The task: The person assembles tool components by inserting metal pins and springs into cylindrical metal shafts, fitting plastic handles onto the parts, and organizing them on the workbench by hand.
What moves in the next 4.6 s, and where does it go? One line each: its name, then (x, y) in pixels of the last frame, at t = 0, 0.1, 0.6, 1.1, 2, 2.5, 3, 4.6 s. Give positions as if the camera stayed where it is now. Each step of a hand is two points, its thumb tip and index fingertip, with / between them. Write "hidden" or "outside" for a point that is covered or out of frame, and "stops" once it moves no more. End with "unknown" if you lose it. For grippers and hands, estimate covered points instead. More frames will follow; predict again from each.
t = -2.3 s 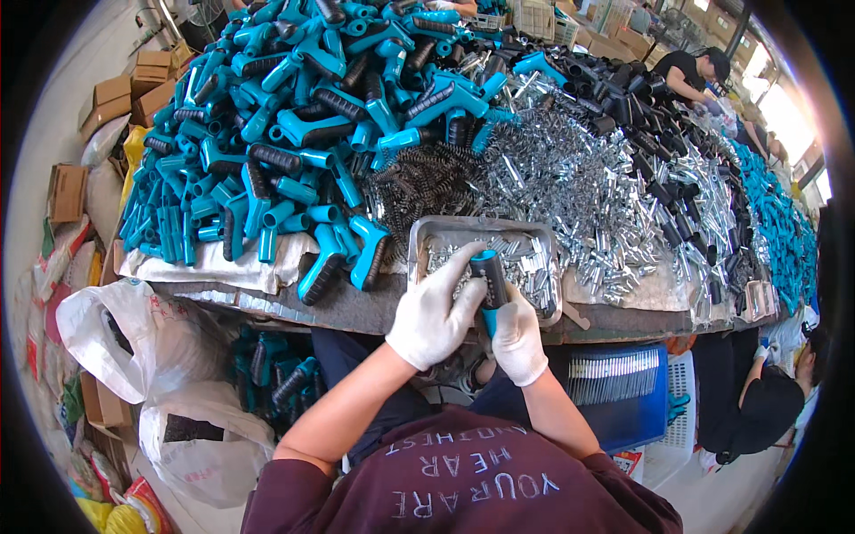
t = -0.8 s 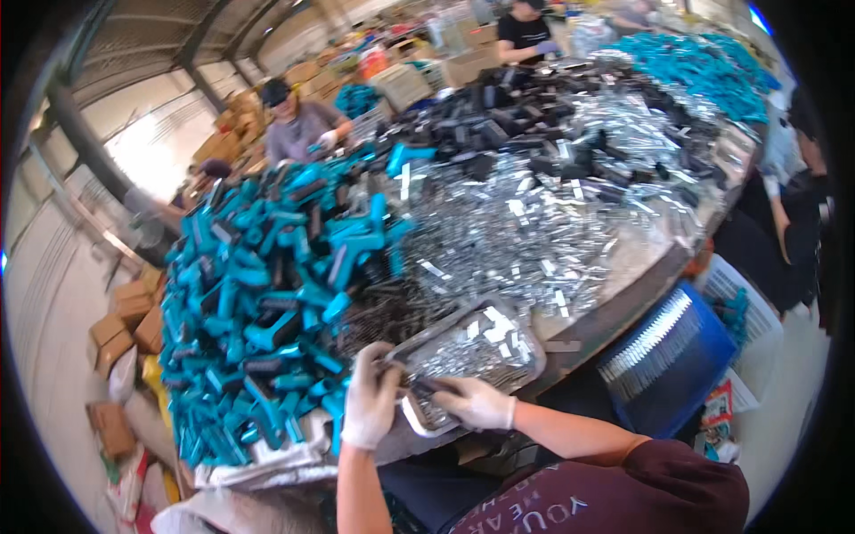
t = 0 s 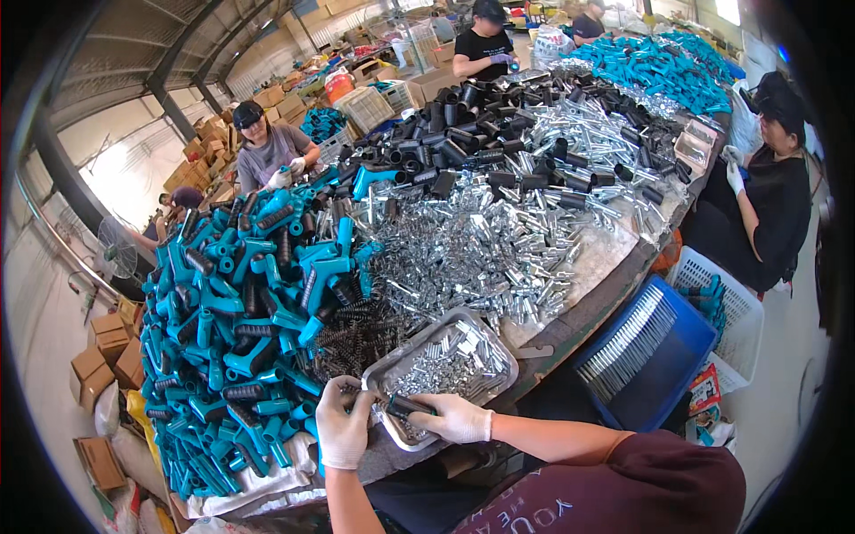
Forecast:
teal barrel with black grip: (412, 409) (413, 406) (415, 404) (414, 405) (422, 404) (428, 396) (406, 410) (451, 416)
teal and black pistol handle: hidden hidden hidden hidden (331, 423) (316, 435) (317, 435) (359, 401)
left hand: (371, 395)/(361, 384) (374, 392)/(365, 383) (386, 393)/(379, 381) (353, 394)/(355, 384) (378, 426)/(353, 425) (341, 453)/(323, 449) (333, 450)/(305, 443) (353, 419)/(341, 403)
right hand: (411, 417)/(408, 407) (413, 418)/(410, 407) (413, 415)/(411, 398) (411, 416)/(407, 397) (417, 415)/(415, 404) (427, 403)/(426, 395) (406, 421)/(401, 407) (448, 431)/(444, 406)

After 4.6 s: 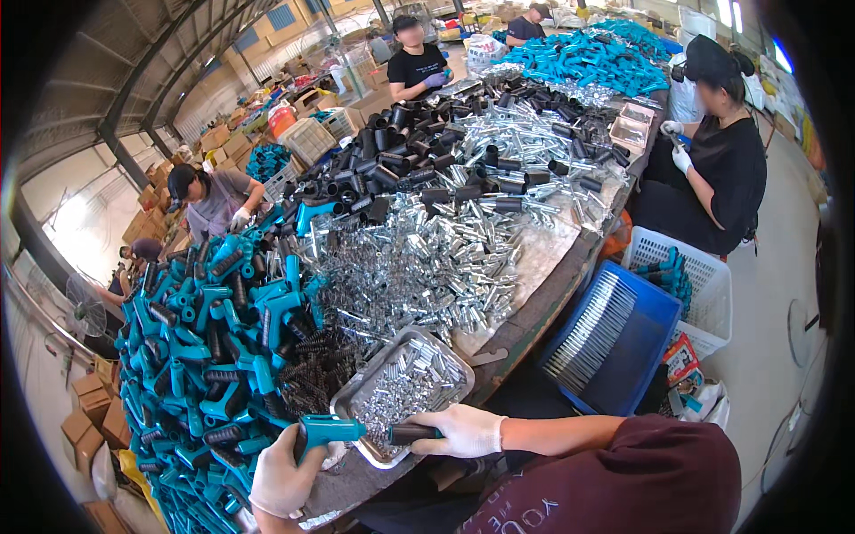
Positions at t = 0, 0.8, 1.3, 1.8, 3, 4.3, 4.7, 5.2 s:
teal barrel with black grip: (417, 434) (427, 417) (433, 416) (422, 432) (403, 422) (435, 450) (450, 406) (456, 391)
teal and black pistol handle: (318, 433) (296, 407) (328, 422) (349, 427) (325, 389) (366, 435) (385, 386) (397, 342)
left hand: (322, 451)/(309, 437) (294, 427)/(283, 407) (324, 443)/(309, 421) (373, 424)/(346, 421) (331, 383)/(326, 407) (348, 393)/(377, 370) (349, 371)/(376, 360) (401, 338)/(373, 319)
right hand: (416, 449)/(409, 425) (426, 436)/(419, 406) (431, 438)/(427, 408) (422, 449)/(416, 422) (403, 434)/(400, 412) (438, 453)/(437, 459) (453, 405)/(444, 423) (451, 413)/(453, 386)

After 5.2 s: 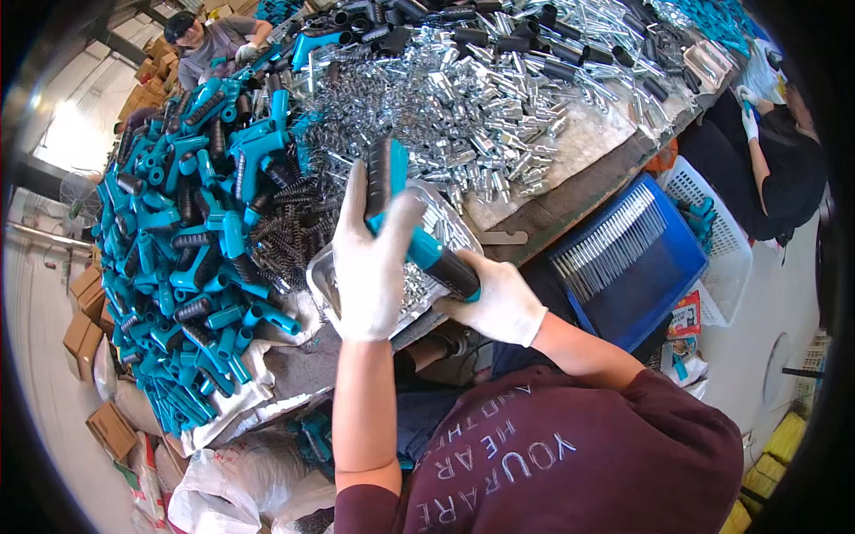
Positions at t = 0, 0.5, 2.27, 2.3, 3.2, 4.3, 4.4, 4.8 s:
teal barrel with black grip: (454, 274) (613, 208) (504, 293) (502, 293) (515, 275) (489, 295) (504, 287) (473, 337)
teal and black pistol handle: (389, 200) (645, 153) (555, 267) (555, 266) (566, 248) (531, 196) (573, 213) (528, 326)
short metal end fitting: hidden (489, 148) (409, 343) (405, 341) (419, 332) hidden hidden hidden
left hand: (394, 197)/(361, 168) (503, 172)/(497, 160) (403, 355)/(396, 308) (404, 355)/(399, 308) (434, 353)/(372, 289) (494, 355)/(496, 353) (479, 326)/(473, 328) (458, 354)/(461, 344)
right hand: (443, 302)/(452, 267) (588, 230)/(566, 229) (460, 316)/(441, 299) (461, 315)/(440, 299) (468, 295)/(455, 287) (453, 350)/(468, 341) (455, 329)/(471, 325) (523, 297)/(497, 301)

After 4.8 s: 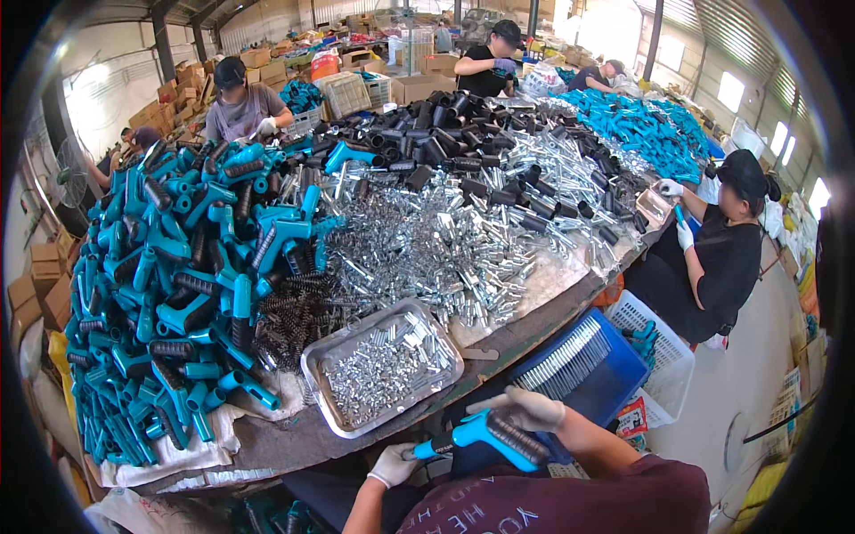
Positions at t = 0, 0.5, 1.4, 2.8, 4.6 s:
teal and black pistol handle: (492, 433) (452, 431) (434, 440) hidden (362, 507)
left hand: (420, 460)/(424, 452) (378, 448)/(369, 446) (378, 456)/(377, 449) (456, 466)/(450, 454) (380, 508)/(379, 510)
right hand: (494, 402)/(469, 408) (447, 441)/(457, 435) (425, 449)/(437, 433) (397, 467)/(397, 449) (428, 406)/(424, 416)

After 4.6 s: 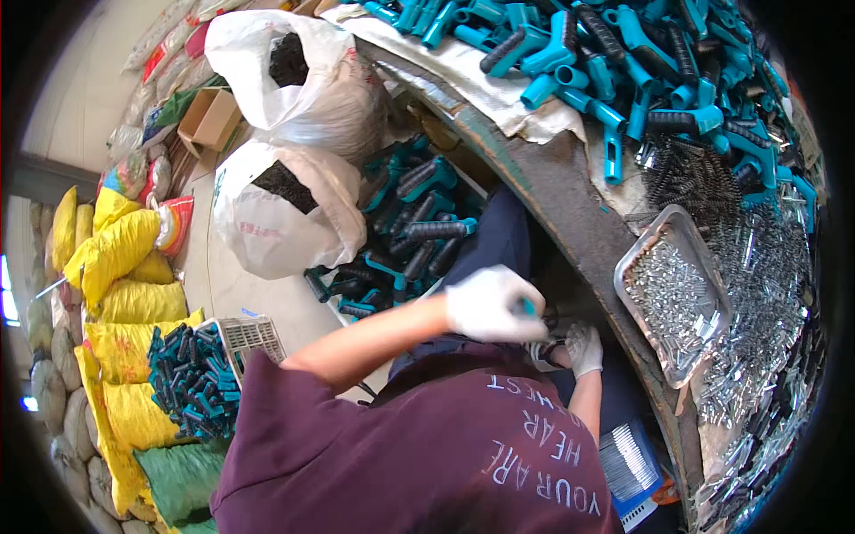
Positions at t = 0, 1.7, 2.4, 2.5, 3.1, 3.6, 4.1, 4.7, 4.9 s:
slim metal plunger pin: hidden hidden hidden hidden hidden (683, 327) (620, 211) (622, 222) (621, 222)
left hand: (533, 334)/(523, 327) (330, 160)/(335, 152) (461, 195)/(434, 154) (524, 218)/(513, 163) (628, 305)/(661, 272) (676, 326)/(675, 317) (615, 213)/(605, 208) (617, 226)/(610, 223) (615, 227)/(610, 223)
right hand: (592, 326)/(579, 321) (588, 348)/(578, 342) (729, 426)/(726, 425) (730, 436)/(730, 438) (730, 455)/(730, 457) (703, 414)/(698, 405) (732, 444)/(723, 452) (739, 439)/(726, 460) (738, 443)/(721, 469)

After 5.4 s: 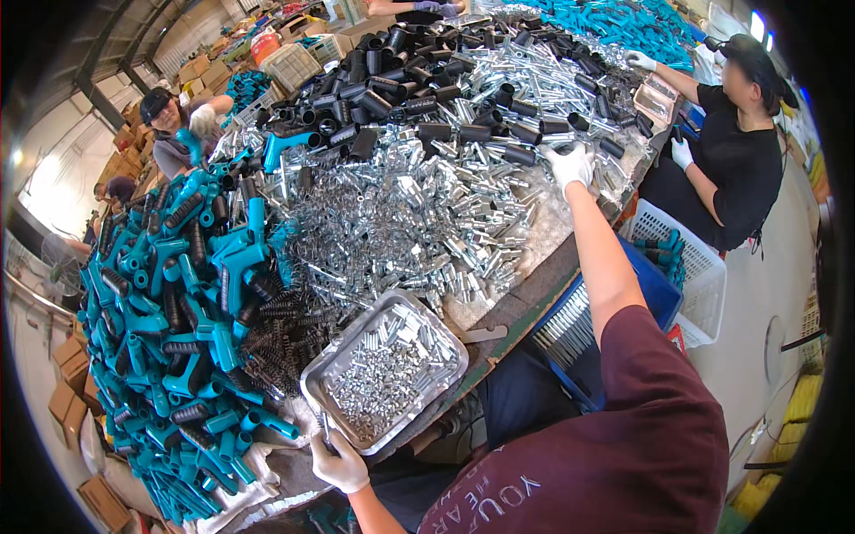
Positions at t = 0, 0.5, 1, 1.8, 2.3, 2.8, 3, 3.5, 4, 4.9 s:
slim metal plunger pin: (326, 427) (331, 423) (340, 445) hidden hidden hidden hidden hidden hidden hidden
cylindrical metal shaft: hidden (593, 164) (414, 431) (411, 430) (410, 451) (453, 462) (414, 435) (355, 407) (394, 424) (387, 446)
metal connector fitting: hidden hidden hidden (453, 282) (467, 406) (469, 451) (440, 417) (353, 391) (395, 398) (394, 429)
long thin metal rod: hidden hidden hidden hidden hidden hidden hidden (588, 301) (567, 291) (444, 361)
left hand: (329, 434)/(329, 435) (333, 432)/(328, 431) (363, 440)/(374, 425) (418, 444)/(404, 440) (412, 466)/(402, 454) (461, 474)/(448, 442) (414, 441)/(409, 427) (358, 406)/(366, 412) (420, 428)/(416, 426) (385, 461)/(396, 452)
right hand: (541, 149)/(577, 149) (577, 159)/(595, 156) (433, 432)/(426, 408) (443, 298)/(444, 281) (465, 419)/(447, 406) (462, 464)/(457, 458) (501, 415)/(484, 418) (583, 305)/(588, 302) (565, 308)/(555, 305) (464, 327)/(458, 322)

